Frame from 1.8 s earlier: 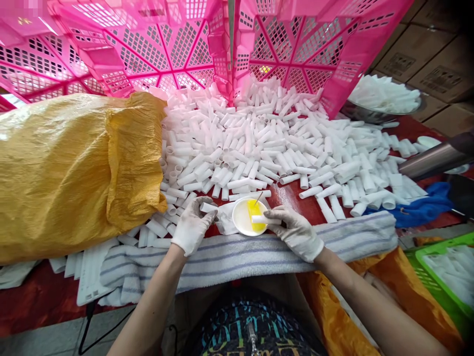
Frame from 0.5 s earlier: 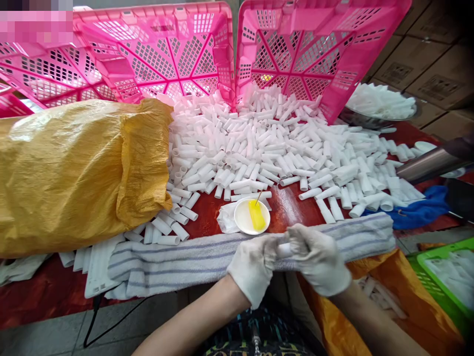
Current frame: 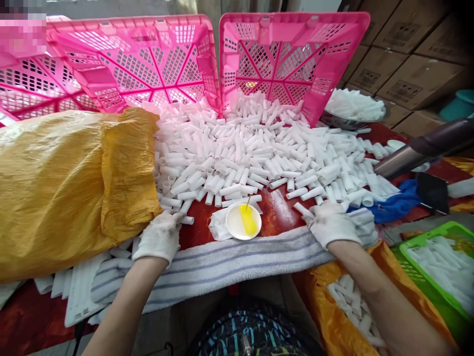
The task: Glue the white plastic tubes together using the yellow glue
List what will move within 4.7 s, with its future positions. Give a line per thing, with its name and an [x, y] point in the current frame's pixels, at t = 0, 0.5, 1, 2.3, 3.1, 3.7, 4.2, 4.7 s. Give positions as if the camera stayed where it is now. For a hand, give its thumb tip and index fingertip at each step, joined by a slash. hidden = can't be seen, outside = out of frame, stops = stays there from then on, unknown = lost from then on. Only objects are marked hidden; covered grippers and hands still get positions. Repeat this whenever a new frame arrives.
white plastic tube: [194, 222] [208, 220] [212, 219] [242, 247] [334, 268] hidden hidden hidden
white plastic tube: [304, 212] [263, 217] [254, 216] [258, 246] [355, 266] hidden hidden hidden
white plastic tube: hidden [193, 204] [193, 204] [193, 204] [193, 204] [210, 210] [217, 218] [217, 225]
white plastic tube: hidden [306, 196] [306, 196] [306, 196] [306, 196] [309, 200] [265, 217] [252, 215]
right hand: [304, 213]/[313, 218] [264, 221]/[262, 209] [257, 219]/[256, 210] [257, 234]/[262, 245] [354, 248]/[348, 245] [299, 187]/[299, 185] [269, 214]/[262, 209] [260, 221]/[256, 211]

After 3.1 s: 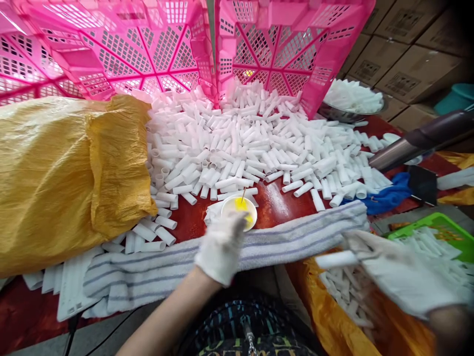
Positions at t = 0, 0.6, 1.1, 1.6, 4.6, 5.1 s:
white plastic tube: [189, 198] [206, 204] [213, 213] [213, 220] hidden hidden
white plastic tube: [303, 189] [305, 194] [261, 211] [248, 210] hidden hidden
left hand: [242, 226]/[249, 217] [210, 209]/[211, 204] [219, 213]/[213, 204] [214, 223]/[215, 213] unknown
right hand: [347, 241]/[342, 238] [296, 181]/[295, 179] [266, 208]/[258, 203] [256, 215]/[253, 206] unknown

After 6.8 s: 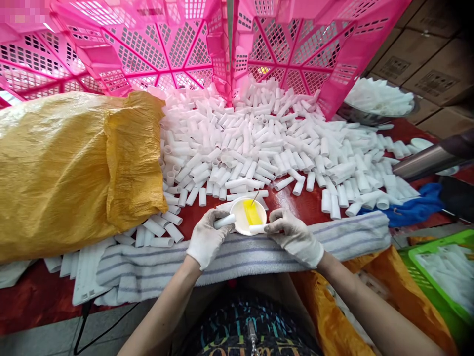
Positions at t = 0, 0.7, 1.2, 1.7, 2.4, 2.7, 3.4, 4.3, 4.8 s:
white plastic tube: [224, 222] [252, 249] hidden hidden hidden hidden hidden hidden hidden
white plastic tube: [261, 228] [269, 249] hidden hidden hidden hidden hidden hidden hidden
white plastic tube: [202, 197] [202, 197] [203, 198] [212, 205] [218, 219] [221, 219] [227, 226] hidden hidden
white plastic tube: [298, 186] [298, 186] [298, 186] [294, 189] [262, 211] [262, 218] [264, 235] hidden hidden
white plastic tube: hidden hidden hidden hidden [189, 209] [189, 209] [189, 209] [189, 209] [205, 205]
left hand: [235, 225]/[228, 216] [255, 227]/[259, 253] [196, 205]/[208, 196] [215, 208]/[214, 201] [223, 219]/[222, 212] [224, 221]/[224, 212] [238, 227]/[230, 220] [252, 237]/[259, 235] [202, 209]/[203, 199]
right hand: [268, 233]/[268, 231] [267, 236]/[272, 250] [352, 243]/[347, 239] [299, 187]/[295, 185] [267, 214]/[263, 205] [265, 221]/[261, 208] [268, 236]/[270, 229] unknown

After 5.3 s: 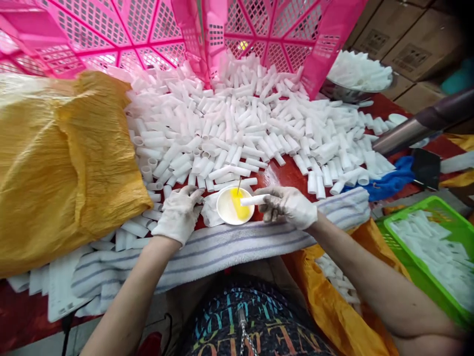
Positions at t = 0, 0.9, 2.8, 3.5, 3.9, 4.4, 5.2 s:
white plastic tube: [197, 201] [210, 209] hidden hidden hidden hidden hidden
white plastic tube: [254, 201] [245, 210] hidden hidden hidden hidden hidden
white plastic tube: hidden hidden [186, 194] [186, 203] [193, 204] [201, 206] [245, 237]
white plastic tube: hidden hidden [250, 185] [244, 203] [249, 207] [253, 222] [261, 236]
left hand: [199, 202]/[204, 192] [220, 208]/[218, 200] [192, 202]/[189, 190] [183, 201]/[192, 187] [198, 204]/[198, 198] [206, 208]/[202, 200] [250, 220]/[253, 243]
right hand: [263, 195]/[256, 193] [252, 211]/[247, 204] [248, 186]/[244, 179] [251, 206]/[249, 199] [250, 210]/[247, 202] [254, 224]/[260, 222] [256, 224]/[262, 239]

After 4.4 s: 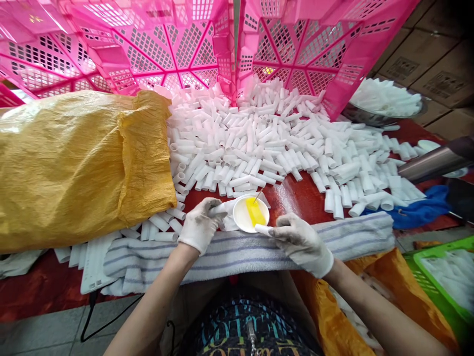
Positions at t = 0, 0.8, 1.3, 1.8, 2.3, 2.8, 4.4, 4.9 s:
white plastic tube: [220, 209] [259, 243] hidden hidden hidden hidden hidden hidden
white plastic tube: [267, 230] [275, 244] hidden hidden hidden hidden hidden hidden
white plastic tube: hidden hidden [228, 172] [220, 185] [212, 198] [223, 213] [257, 240] hidden
white plastic tube: hidden hidden hidden [298, 194] [261, 210] [261, 218] [275, 241] hidden
left hand: [224, 211]/[221, 204] [266, 227]/[266, 251] [230, 168]/[227, 165] [219, 194]/[217, 188] [218, 200]/[214, 194] [228, 219]/[229, 207] [262, 220]/[267, 245] [212, 212]/[207, 196]
right hand: [269, 232]/[274, 232] [272, 232]/[276, 248] unknown

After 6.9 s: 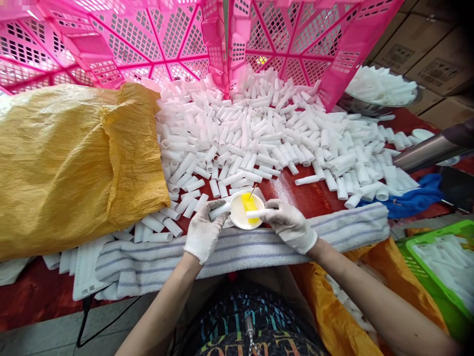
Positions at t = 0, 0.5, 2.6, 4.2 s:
white plastic tube: [260, 214] [261, 207] [272, 204] hidden
left hand: [228, 211]/[223, 202] [232, 214]/[225, 206] [239, 216]/[232, 207] [302, 266]/[317, 251]
right hand: [260, 217]/[261, 217] [268, 206]/[263, 200] [272, 210]/[274, 206] [417, 268]/[424, 259]

